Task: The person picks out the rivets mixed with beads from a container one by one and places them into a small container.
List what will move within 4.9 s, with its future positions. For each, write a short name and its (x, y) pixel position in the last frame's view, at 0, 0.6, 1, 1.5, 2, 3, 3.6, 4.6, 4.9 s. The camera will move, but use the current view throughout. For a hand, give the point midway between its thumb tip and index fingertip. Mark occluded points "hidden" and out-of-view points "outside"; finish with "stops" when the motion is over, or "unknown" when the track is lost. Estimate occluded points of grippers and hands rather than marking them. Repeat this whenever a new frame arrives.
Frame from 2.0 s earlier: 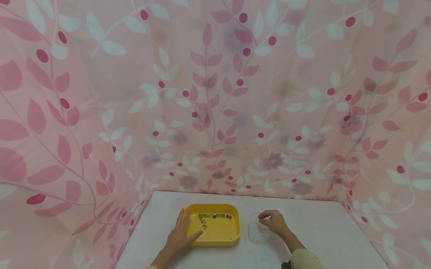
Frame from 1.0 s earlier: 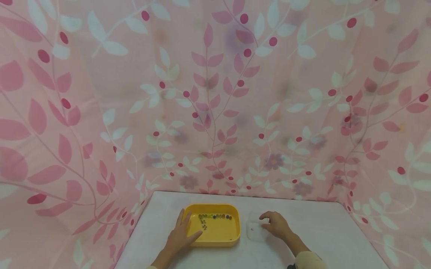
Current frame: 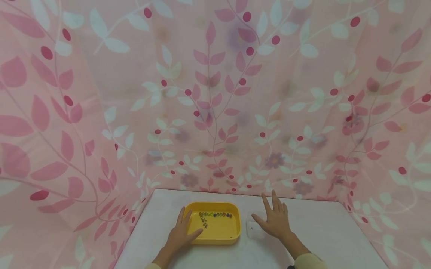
right hand: (257, 206) (244, 202) (239, 203) (233, 204) (227, 208) (218, 213) (212, 217) (208, 217) (208, 217)

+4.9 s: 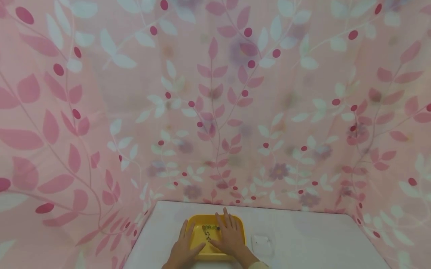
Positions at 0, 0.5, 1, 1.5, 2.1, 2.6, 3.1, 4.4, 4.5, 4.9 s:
small metal rivet: hidden hidden hidden hidden (208, 238) (208, 238) (208, 239) (211, 237) (212, 235) (217, 232)
right hand: (211, 229) (209, 238) (208, 241) (207, 238) (207, 239) (208, 239) (208, 240) (209, 238) (210, 237) (215, 235)

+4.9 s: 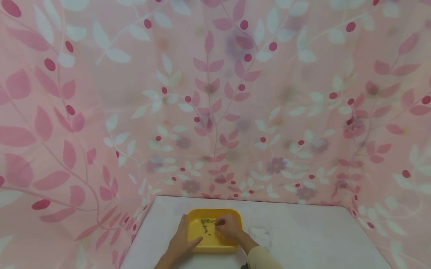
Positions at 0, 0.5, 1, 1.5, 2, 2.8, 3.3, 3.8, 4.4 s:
small metal rivet: (215, 226) (219, 226) (222, 223) (225, 221) (228, 220) (238, 218) (242, 220) (241, 220) (250, 219)
right hand: (213, 228) (217, 227) (220, 225) (223, 221) (226, 220) (236, 219) (240, 221) (240, 222) (249, 219)

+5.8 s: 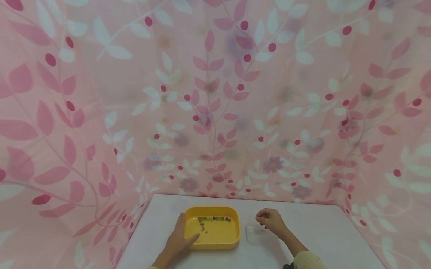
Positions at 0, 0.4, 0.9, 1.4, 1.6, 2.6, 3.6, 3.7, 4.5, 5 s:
right hand: (255, 219) (258, 220) (259, 222) (259, 224) (259, 224) (259, 225) (258, 224) (259, 224) (258, 220) (248, 213)

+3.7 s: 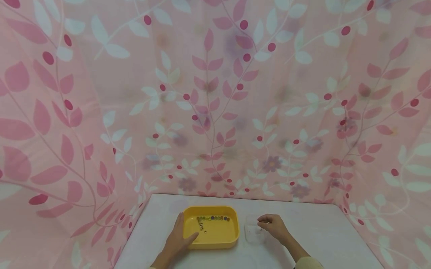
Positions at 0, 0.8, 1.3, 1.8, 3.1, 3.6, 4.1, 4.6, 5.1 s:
right hand: (257, 224) (257, 220) (247, 212) (235, 215) (223, 219) (218, 219) (215, 219) (213, 219) (207, 220)

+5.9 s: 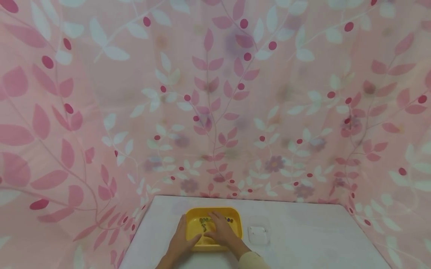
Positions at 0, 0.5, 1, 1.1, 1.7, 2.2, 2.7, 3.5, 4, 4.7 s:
right hand: (205, 224) (211, 223) (207, 231) (206, 233) (205, 237) (206, 237) (208, 237) (209, 237) (208, 236) (207, 233)

